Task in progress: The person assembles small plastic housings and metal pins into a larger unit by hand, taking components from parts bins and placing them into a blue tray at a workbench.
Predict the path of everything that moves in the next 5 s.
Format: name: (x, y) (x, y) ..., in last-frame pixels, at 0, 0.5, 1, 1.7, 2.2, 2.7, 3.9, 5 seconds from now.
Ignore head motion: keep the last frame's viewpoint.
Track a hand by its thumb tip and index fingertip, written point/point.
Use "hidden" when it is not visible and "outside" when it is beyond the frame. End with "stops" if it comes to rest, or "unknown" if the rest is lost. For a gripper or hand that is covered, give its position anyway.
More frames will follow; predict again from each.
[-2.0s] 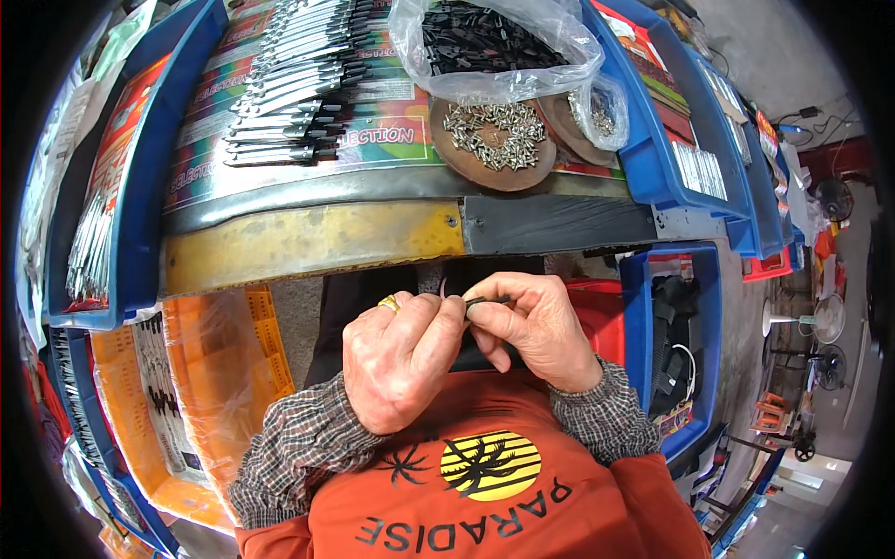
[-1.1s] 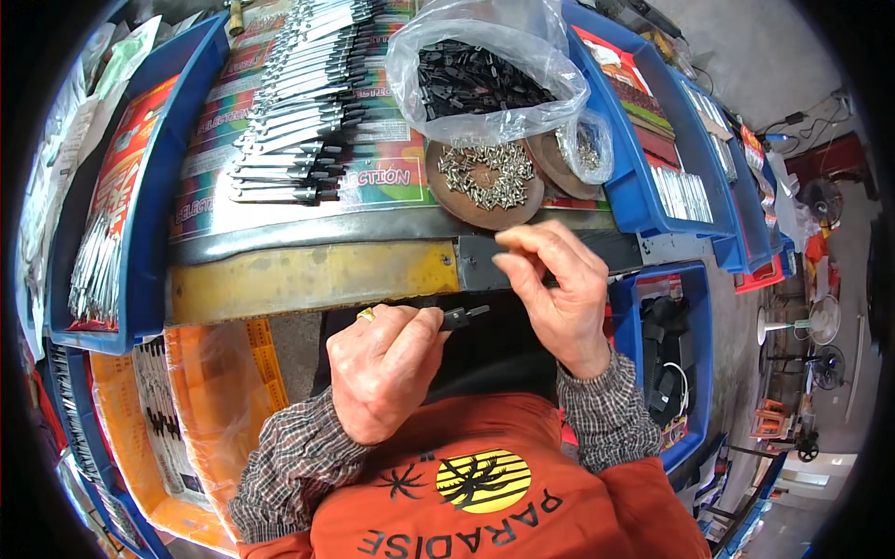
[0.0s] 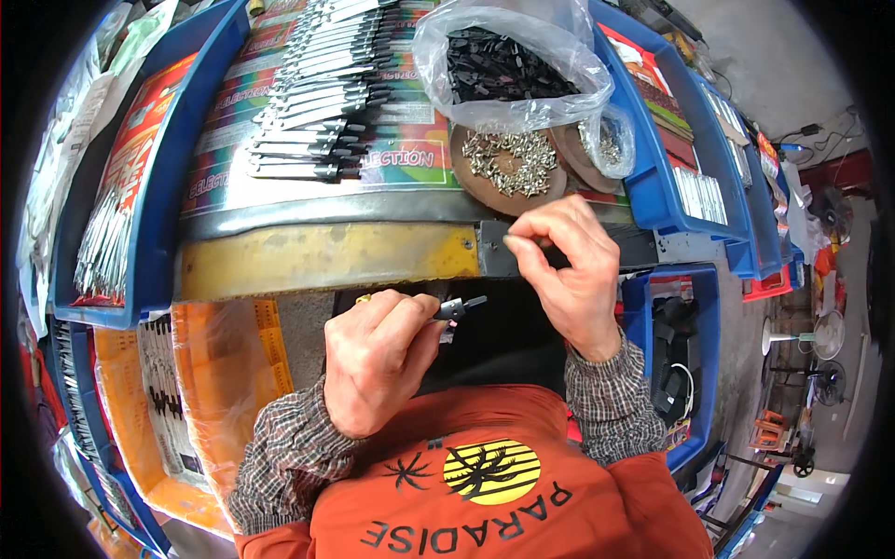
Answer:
metal compass with black plastic head: (452, 309) (463, 324) (465, 328) (470, 311) (470, 299) (334, 63) (365, 17) hidden
tiny silver screw: (505, 240) (473, 321) hidden hidden hidden hidden hidden hidden
left hand: (430, 327)/(430, 309) (445, 343)/(448, 324) (445, 343)/(453, 322) (447, 329)/(453, 309) (433, 315)/(448, 292) (322, 72)/(321, 59) (353, 22)/(367, 10) (129, 210)/(127, 205)
right hand: (516, 238)/(522, 235) (475, 328)/(485, 313) (479, 337)/(477, 325) (476, 317)/(472, 289) (472, 301)/(467, 278) (508, 257)/(500, 243) (498, 275)/(496, 263) (518, 253)/(513, 244)

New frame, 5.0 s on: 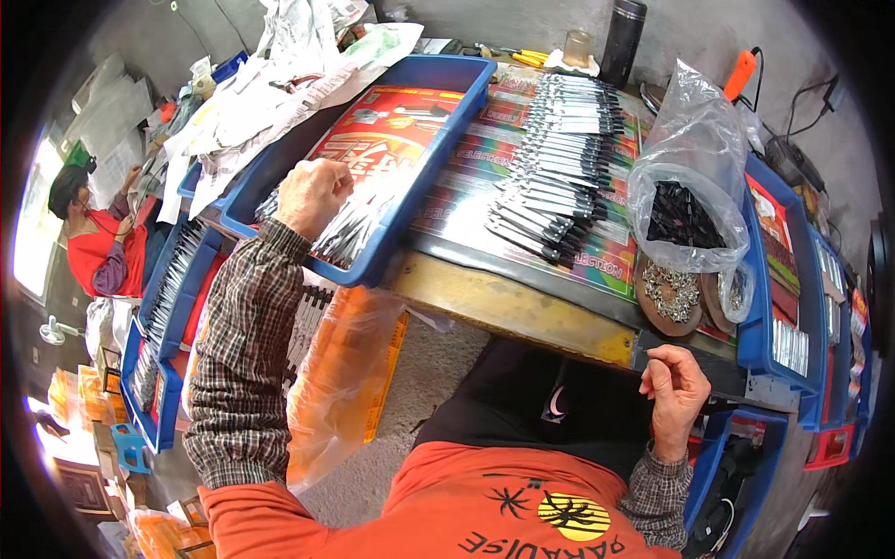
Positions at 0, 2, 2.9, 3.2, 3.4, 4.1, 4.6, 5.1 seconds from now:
pointed silver metal compass leg: hidden hidden (548, 316) (563, 324) (575, 331) (610, 400) (614, 409) (611, 411)
flat silver metal compass leg: hidden hidden hidden (766, 314) (766, 315) (667, 410) (618, 411) (617, 411)
left hand: (344, 189)/(343, 183) (394, 192)/(411, 171) (537, 320)/(546, 316) (554, 327)/(568, 322) (566, 340)/(580, 334) (617, 395)/(619, 387) (616, 401)/(622, 394) (614, 401)/(620, 396)

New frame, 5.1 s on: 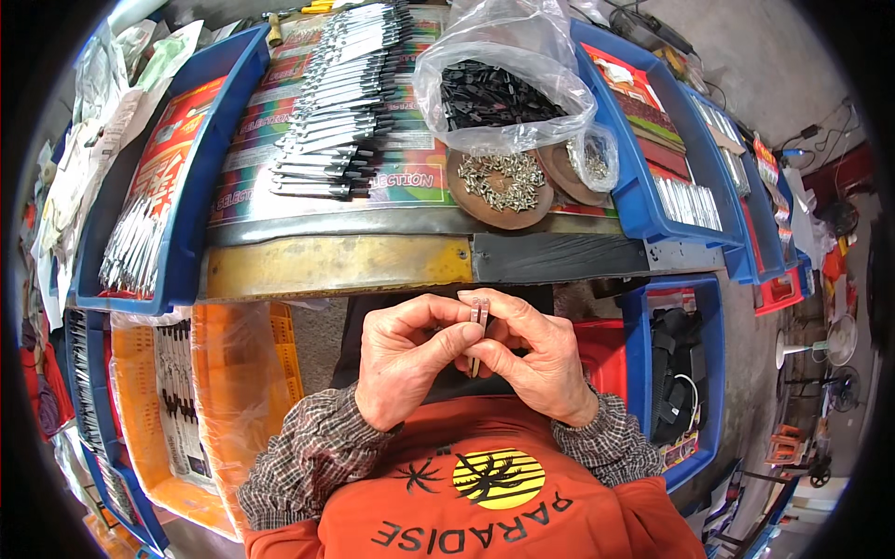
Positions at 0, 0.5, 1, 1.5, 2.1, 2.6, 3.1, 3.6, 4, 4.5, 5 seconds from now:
pointed silver metal compass leg: (473, 340) (470, 335) (460, 367) (444, 309) (418, 303) (413, 304) (421, 316) (438, 339) (444, 342) (450, 353) hidden
flat silver metal compass leg: (481, 337) (478, 332) (466, 368) (449, 312) (422, 306) (417, 307) (425, 321) (442, 342) (448, 344) (452, 356) hidden
black plastic compass head: hidden hidden hidden hidden hidden (478, 111) (493, 258) (485, 316) (483, 325) (480, 344) (476, 364)
left hand: (471, 327)/(478, 319) (470, 322)/(478, 312) (476, 357)/(481, 353) (467, 312)/(463, 292) (427, 309)/(428, 291) (421, 309)/(421, 290) (428, 321)/(429, 304) (446, 344)/(450, 329) (454, 349)/(458, 331) (457, 358)/(461, 342) (457, 375)/(461, 360)
right hand: (471, 346)/(464, 292) (467, 343)/(462, 285) (487, 340)/(482, 332) (477, 292)/(475, 282) (472, 118)/(474, 106) (483, 112)/(484, 104) (499, 256)/(488, 243) (496, 319)/(486, 295) (493, 328)/(482, 305) (485, 340)/(477, 323) (480, 372)/(476, 351)

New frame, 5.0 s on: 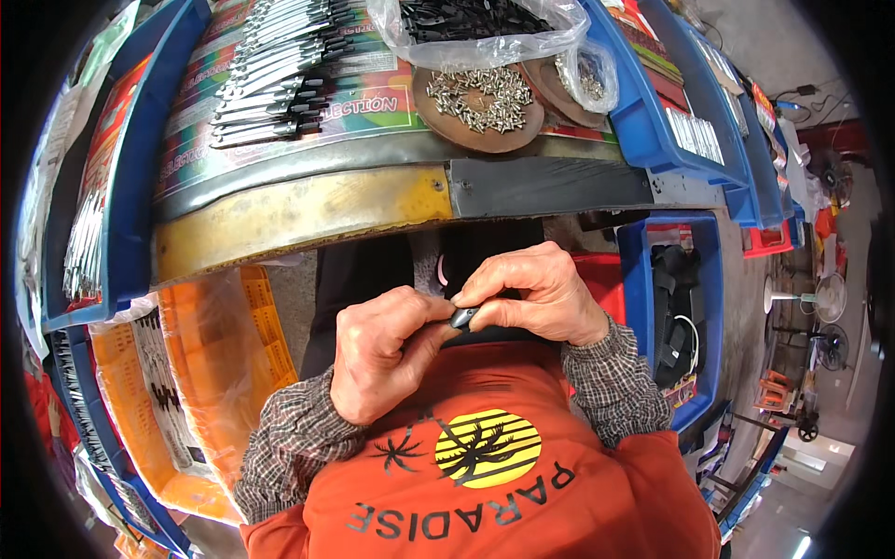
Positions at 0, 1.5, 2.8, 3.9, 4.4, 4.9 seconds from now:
black plastic compass head: (464, 316) (459, 326) (459, 282) (422, 259) (426, 266) (433, 268)
tiny silver screw: hidden hidden hidden hidden (509, 159) (514, 183)
left hand: (443, 330)/(447, 313) (442, 339)/(441, 325) (431, 300)/(437, 280) (401, 275)/(399, 259) (405, 281)/(404, 266) (411, 286)/(410, 271)
right hand: (470, 325)/(463, 301) (460, 336)/(458, 314) (481, 271)/(486, 237) (507, 165)/(520, 132) (521, 159)/(526, 147) (525, 185)/(526, 179)

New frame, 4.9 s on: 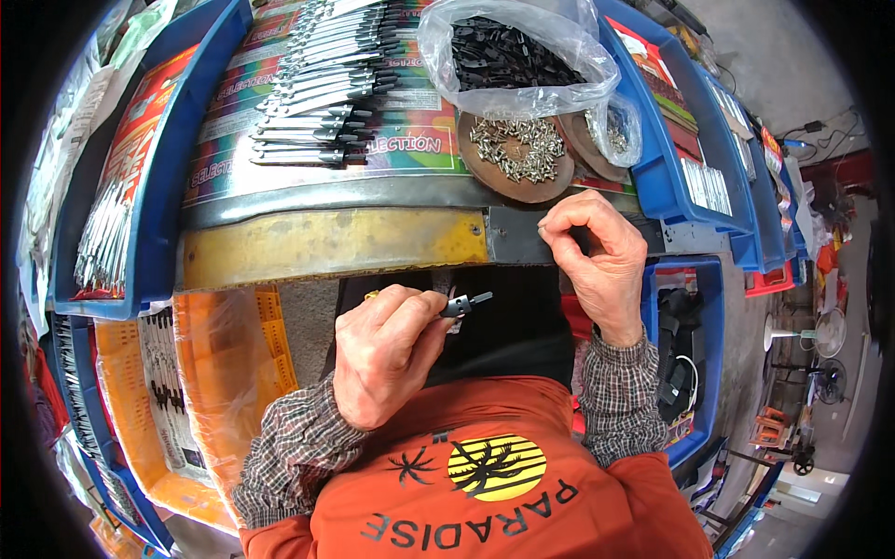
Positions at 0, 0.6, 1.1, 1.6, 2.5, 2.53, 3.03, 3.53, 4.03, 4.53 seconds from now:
black plastic compass head: (461, 305) (474, 314) (473, 323) (471, 313) (470, 298) (467, 298) (452, 301) (456, 303) (460, 317) (463, 317)
tiny silver screw: (541, 229) (495, 309) (474, 319) hidden hidden hidden hidden hidden hidden hidden
tiny silver screw: hidden hidden hidden hidden hidden hidden hidden (501, 211) (467, 316) (469, 317)
left hand: (439, 320)/(441, 306) (448, 331)/(451, 315) (459, 341)/(461, 323) (451, 338)/(458, 323) (445, 316)/(451, 297) (442, 315)/(448, 297) (428, 313)/(433, 299) (434, 320)/(436, 304) (445, 338)/(446, 317) (445, 335)/(451, 315)
right hand: (550, 232)/(552, 228) (495, 309)/(510, 294) (478, 319)/(491, 304) (471, 335)/(479, 314) (524, 224)/(530, 200) (524, 218)/(530, 192) (506, 209)/(511, 180) (514, 218)/(522, 212) (472, 321)/(481, 309) (474, 326)/(481, 308)

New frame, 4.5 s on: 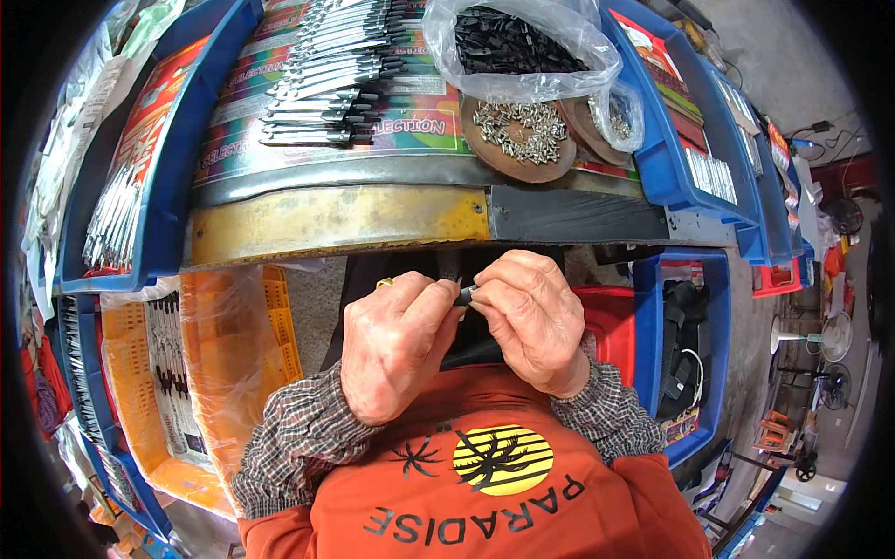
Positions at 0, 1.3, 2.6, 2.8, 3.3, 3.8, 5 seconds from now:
left hand: (448, 314)/(454, 293) (448, 305)/(457, 285) (360, 15)/(368, 5) (367, 10)/(376, 0) (373, 8)/outside (326, 106)/(334, 95) (162, 194)/(167, 181)
right hand: (477, 305)/(483, 285) (468, 277)/(464, 280) (510, 237)/(508, 228) (507, 244)/(510, 233) (505, 247)/(511, 234) (525, 235)/(523, 228) (529, 229)/(525, 225)

